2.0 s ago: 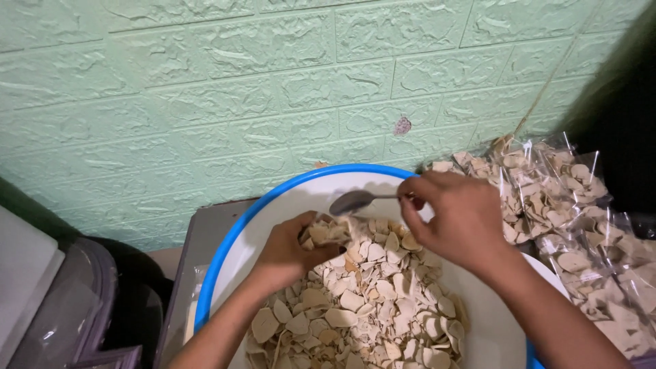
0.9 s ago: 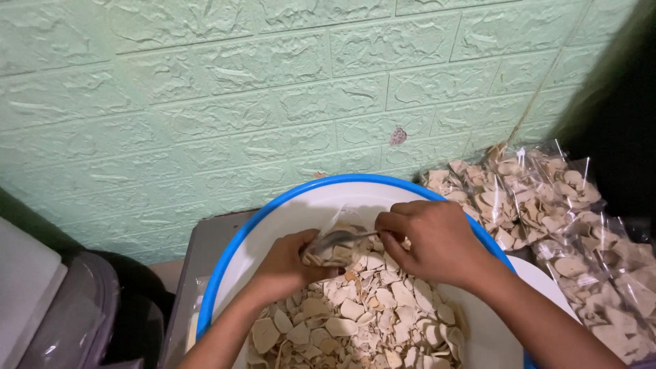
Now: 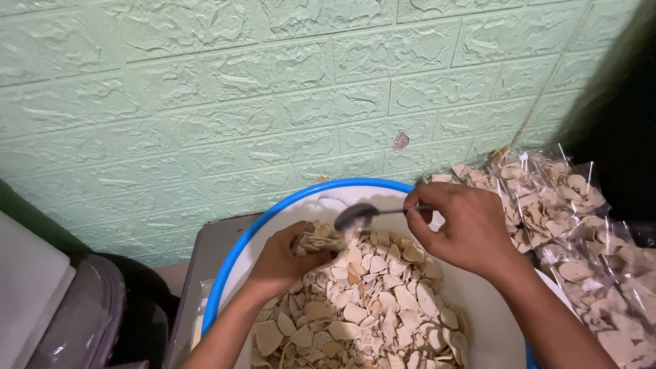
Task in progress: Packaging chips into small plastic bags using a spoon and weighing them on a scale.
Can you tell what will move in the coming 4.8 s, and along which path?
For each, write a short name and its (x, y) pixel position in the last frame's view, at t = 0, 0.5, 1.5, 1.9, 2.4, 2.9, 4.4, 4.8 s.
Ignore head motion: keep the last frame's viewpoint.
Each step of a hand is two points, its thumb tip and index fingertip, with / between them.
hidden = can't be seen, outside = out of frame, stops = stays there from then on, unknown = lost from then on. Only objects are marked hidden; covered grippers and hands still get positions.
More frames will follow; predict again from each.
metal spoon: (381, 212) (369, 221) (382, 217) (366, 216) (382, 227) (395, 183) (532, 248) (544, 241)
clear plastic bag of chips: (323, 238) (332, 248) (319, 239) (326, 246) (316, 236) (309, 229) (523, 293) (521, 289)
left hand: (340, 261)/(329, 244) (343, 265)/(336, 255) (331, 253)/(327, 237) (332, 258)/(328, 236) (324, 247)/(318, 229) (332, 251)/(327, 218) (296, 244)/(293, 223) (297, 244)/(294, 223)
right hand: (410, 213)/(411, 212) (393, 225)/(396, 225) (411, 217)/(416, 218) (398, 216)/(396, 215) (407, 222)/(411, 222) (416, 199)/(410, 196) (527, 263)/(525, 275) (545, 254)/(536, 258)

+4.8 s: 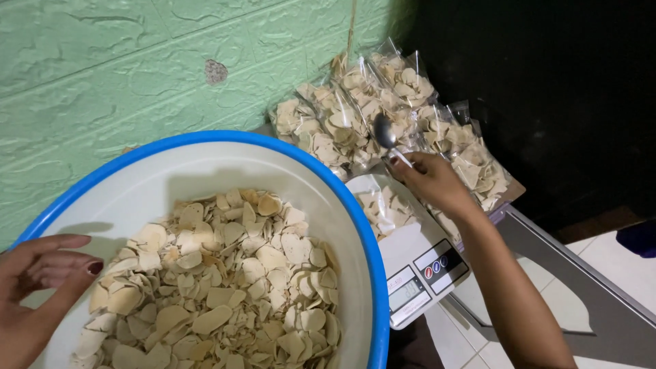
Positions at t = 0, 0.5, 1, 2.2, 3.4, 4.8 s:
metal spoon: (396, 152) (407, 150) (395, 172) (448, 77) (317, 334) (304, 213)
clear plastic bag of chips: (383, 207) (383, 207) (382, 209) (441, 115) (419, 118) (419, 118)
left hand: (99, 265)/(86, 237) (102, 267)/(90, 238) (102, 267)/(90, 240) (102, 279)/(98, 260) outside outside
right hand: (398, 165)/(392, 170) (412, 163)/(409, 177) (391, 190)/(393, 201) (452, 93)/(449, 96) (332, 327)/(337, 333) (301, 266)/(305, 245)

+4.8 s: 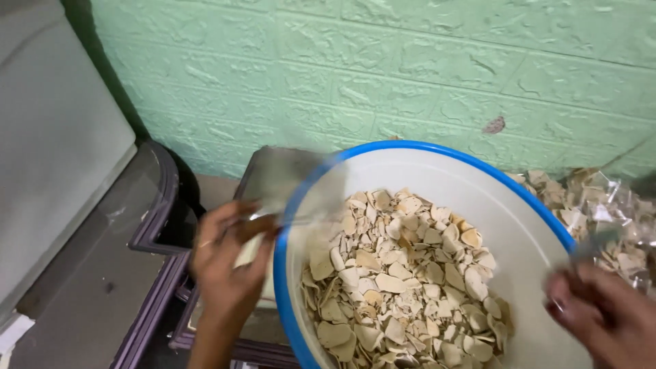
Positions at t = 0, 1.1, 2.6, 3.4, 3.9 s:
metal spoon: (582, 261) (494, 159) (461, 207) (425, 251) (411, 263)
clear plastic bag of chips: (292, 195) (451, 188) (448, 205) (428, 198) (432, 200)
left hand: (276, 233)/(276, 220) (442, 195)/(456, 153) (438, 229)/(447, 190) (421, 220)/(438, 167) (425, 220)/(448, 172)
right hand: (550, 295)/(551, 284) (487, 183)/(486, 184) (467, 221)/(466, 202) (448, 250)/(447, 254) (436, 264)/(437, 265)

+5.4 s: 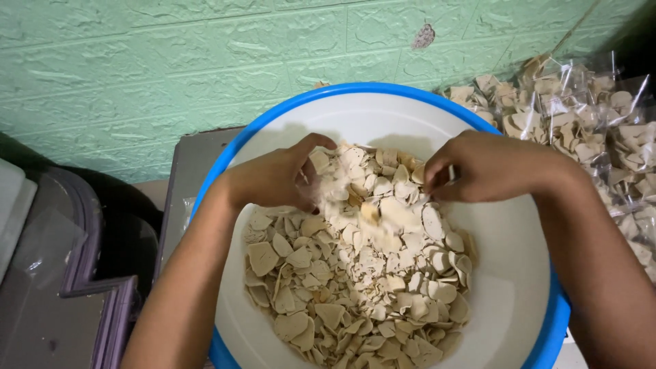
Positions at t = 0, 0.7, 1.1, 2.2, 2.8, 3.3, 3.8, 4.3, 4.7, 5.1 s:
metal spoon: (408, 203) (400, 202) (382, 186) (415, 213) (420, 246) (423, 273) (413, 262) (368, 200) (358, 238) (355, 235)
clear plastic bag of chips: (333, 184) (361, 194) (359, 194) (340, 180) (339, 185) (349, 190) (344, 192) (351, 196) (349, 204) (348, 204)
left hand: (313, 210)/(335, 152) (352, 233)/(368, 171) (381, 185)/(378, 162) (323, 168)/(341, 148) (322, 170)/(337, 166) (335, 184)/(352, 169) (328, 187)/(346, 177) (339, 184)/(356, 182) (346, 193)/(362, 186) (340, 192)/(358, 186)
right hand: (434, 196)/(427, 205) (420, 194)/(423, 198) (399, 184)/(397, 181) (439, 192)/(437, 198) (436, 224)/(435, 230) (422, 249)/(429, 254) (420, 242)/(427, 248) (396, 192)/(399, 201) (371, 220)/(357, 202) (371, 214)/(365, 204)

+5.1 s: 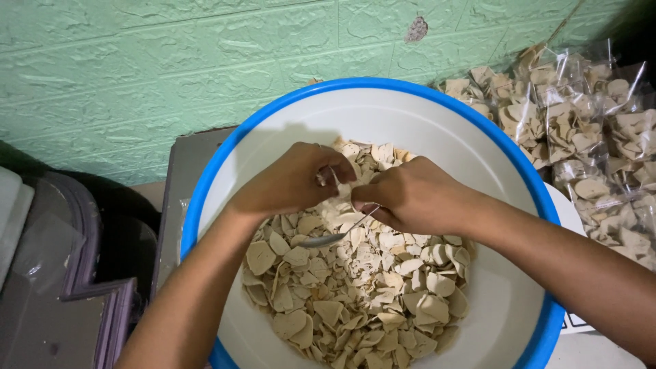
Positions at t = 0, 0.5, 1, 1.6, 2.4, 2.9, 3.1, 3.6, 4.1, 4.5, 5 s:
metal spoon: (348, 231) (358, 224) (368, 217) (362, 227) (356, 233) (348, 238) (350, 240) (361, 257) (370, 239) (371, 201) (374, 220)
left hand: (332, 188)/(350, 182) (320, 189)/(336, 185) (318, 185)/(329, 165) (325, 185)/(333, 166) (336, 185)/(347, 165) (335, 183)/(346, 166) (336, 184)/(347, 167) (326, 185)/(341, 175) (324, 183)/(339, 171) (323, 190)/(344, 186) (324, 191)/(342, 185)
right hand: (363, 210)/(357, 200) (372, 219)/(380, 208) (398, 210)/(401, 215) (389, 219)/(393, 221) (376, 233)/(386, 236) (369, 233)/(373, 238) (365, 235)/(368, 238) (381, 240)/(386, 245) (389, 220)/(398, 228) (399, 194)/(408, 199) (395, 207)/(402, 212)

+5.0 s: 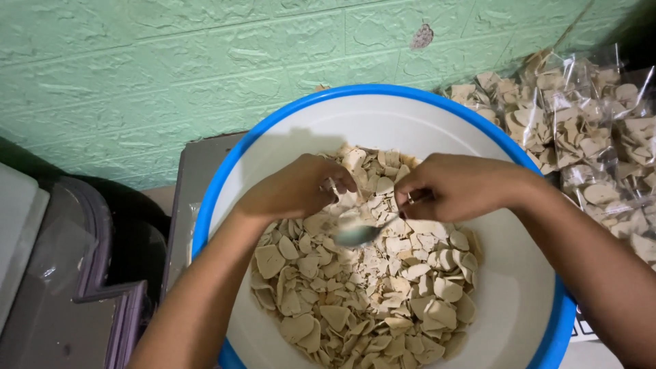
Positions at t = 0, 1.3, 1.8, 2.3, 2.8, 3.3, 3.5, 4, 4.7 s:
metal spoon: (381, 225) (406, 262) (400, 279) (393, 271) (368, 212) (358, 242) (357, 225) (374, 156) (400, 171)
clear plastic bag of chips: (346, 205) (350, 200) (348, 203) (348, 203) (345, 199) (351, 209) (355, 201) (378, 176) (364, 156)
left hand: (332, 197)/(349, 191) (330, 199)/(347, 175) (328, 196)/(346, 181) (329, 198)/(348, 179) (336, 189)/(356, 182) (341, 189)/(361, 187) (345, 174)/(360, 161) (380, 205)/(376, 132) (369, 203)/(379, 138)
right hand: (402, 213)/(409, 217) (422, 236)/(417, 250) (412, 252)/(413, 267) (407, 238)/(410, 252) (397, 202)/(411, 204) (378, 233)/(363, 215) (382, 211)/(370, 205) (398, 151)/(383, 133) (399, 186)/(406, 189)

